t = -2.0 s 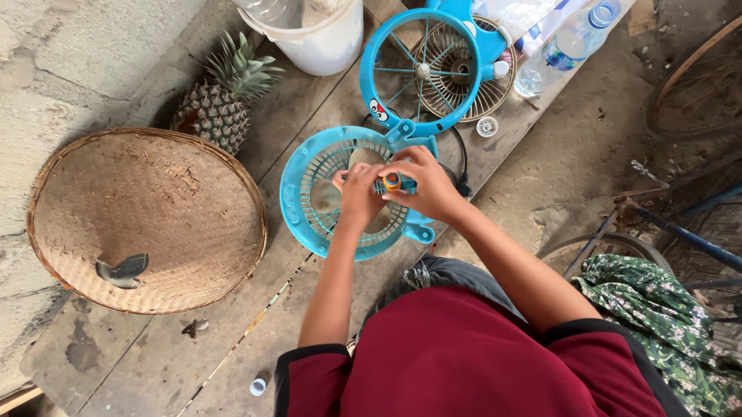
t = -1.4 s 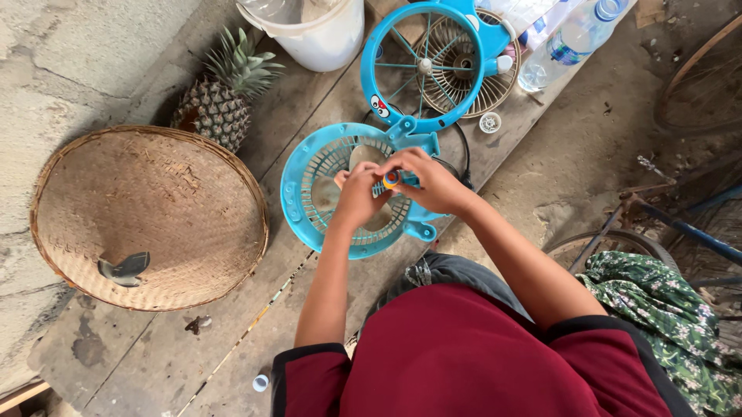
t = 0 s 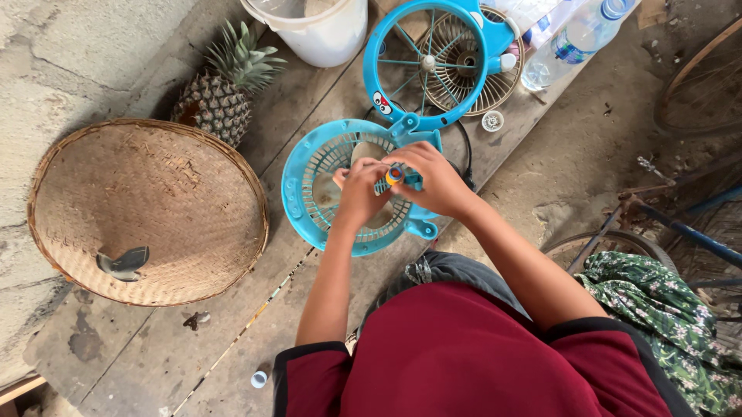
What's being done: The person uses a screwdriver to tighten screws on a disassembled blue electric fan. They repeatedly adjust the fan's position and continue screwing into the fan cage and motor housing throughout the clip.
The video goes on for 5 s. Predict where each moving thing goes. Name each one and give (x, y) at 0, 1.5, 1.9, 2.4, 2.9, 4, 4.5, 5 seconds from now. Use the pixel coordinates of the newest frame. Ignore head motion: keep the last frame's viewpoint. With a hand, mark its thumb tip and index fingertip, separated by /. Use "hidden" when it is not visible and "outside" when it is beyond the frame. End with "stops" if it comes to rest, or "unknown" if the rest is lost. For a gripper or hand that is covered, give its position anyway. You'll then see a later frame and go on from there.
orange screwdriver: (394, 176) (416, 148) (425, 151) (408, 141) (389, 160) (445, 156) (422, 157) (405, 172)
left hand: (394, 192)/(393, 174) (379, 180)/(377, 164) (369, 194)/(368, 177) (364, 195)/(368, 185) (366, 197)/(371, 185) (360, 194)/(358, 165) (361, 194)/(359, 162) (363, 193)/(357, 159)
right hand: (397, 191)/(387, 161) (417, 150)/(420, 122) (427, 135)/(432, 121) (405, 136)/(408, 120) (386, 164)/(384, 146) (458, 135)/(462, 126) (429, 149)/(434, 136) (404, 173)/(409, 156)

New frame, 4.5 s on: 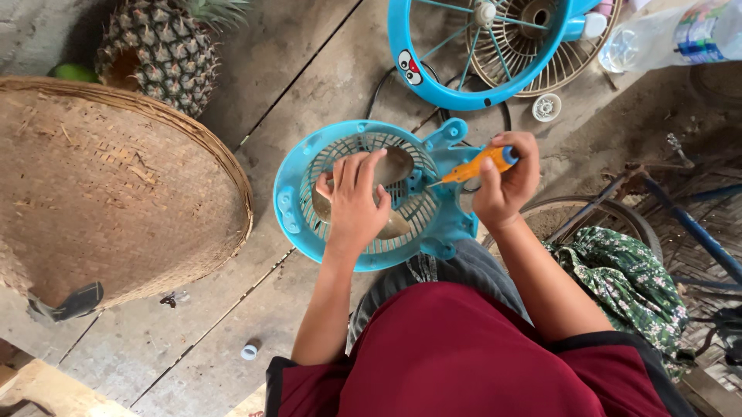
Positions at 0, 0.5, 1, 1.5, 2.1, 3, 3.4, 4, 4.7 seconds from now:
orange screwdriver: (477, 167) (454, 191) (445, 200) (435, 216) (430, 222) (436, 213) stops
blue fan housing with blades: (363, 195) (365, 196) (366, 194) (367, 194) (366, 193) (368, 192) (369, 189) (367, 178) (367, 179)
left hand: (378, 189)/(383, 153) (381, 189)/(380, 148) (383, 184)/(383, 146) (386, 184)/(387, 146) (388, 184)/(389, 146) (426, 202)/(437, 169) (424, 198)/(437, 170) (430, 183)/(434, 156) (426, 188)/(426, 171)
right hand: (488, 158)/(498, 142) (449, 188)/(465, 174) (439, 200)/(452, 187) (424, 222)/(431, 209) (432, 232)/(423, 214) (442, 230)/(427, 205) (440, 224)/(432, 208) (450, 210)/(432, 207) (449, 206)/(421, 208)

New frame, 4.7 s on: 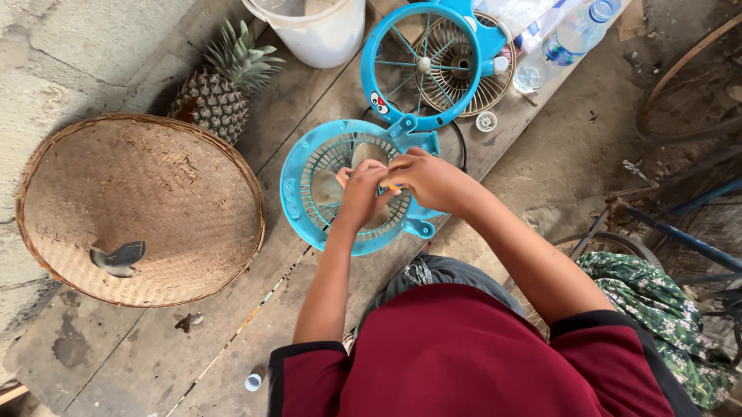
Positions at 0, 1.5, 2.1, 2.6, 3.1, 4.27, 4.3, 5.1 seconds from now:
orange screwdriver: (393, 186) (390, 175) (393, 172) (393, 172) (388, 170) stops
left hand: (399, 195)/(395, 178) (392, 188)/(388, 174) (392, 181)/(390, 166) (392, 185)/(388, 169) (393, 184)/(386, 162) stops
right hand: (404, 186)/(381, 186) (396, 188)/(387, 166) (387, 187)/(389, 165) (388, 188)/(386, 167) (392, 180)/(386, 160) (389, 187)/(383, 164) (389, 185)/(381, 162) (391, 186)/(391, 162)

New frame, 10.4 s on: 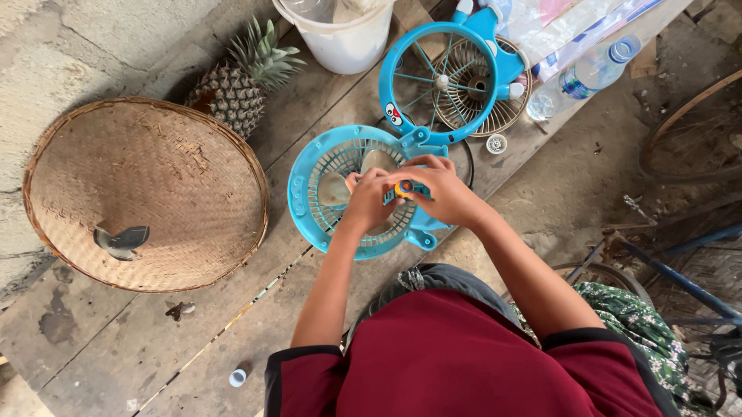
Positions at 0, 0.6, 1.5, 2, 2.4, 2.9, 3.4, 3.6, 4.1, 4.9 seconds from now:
orange screwdriver: (403, 188) (401, 186) (399, 185) (401, 183) (398, 183) (400, 181) (401, 180) (401, 178) (399, 177) (397, 173)
left hand: (402, 203)/(403, 185) (398, 197)/(399, 179) (397, 199)/(398, 183) (402, 201)/(397, 178) (396, 197)/(398, 181) (398, 197)/(397, 180) (396, 197)/(396, 179) (402, 201)/(394, 176) (400, 197)/(398, 170) (399, 198)/(394, 170)
right hand: (404, 200)/(389, 181) (399, 202)/(397, 175) (401, 199)/(396, 174) (402, 198)/(393, 170) (399, 195)/(395, 169) (399, 192)/(393, 172) (398, 197)/(397, 167) (402, 190)/(391, 166) (405, 187)/(386, 160) (397, 184)/(388, 153)

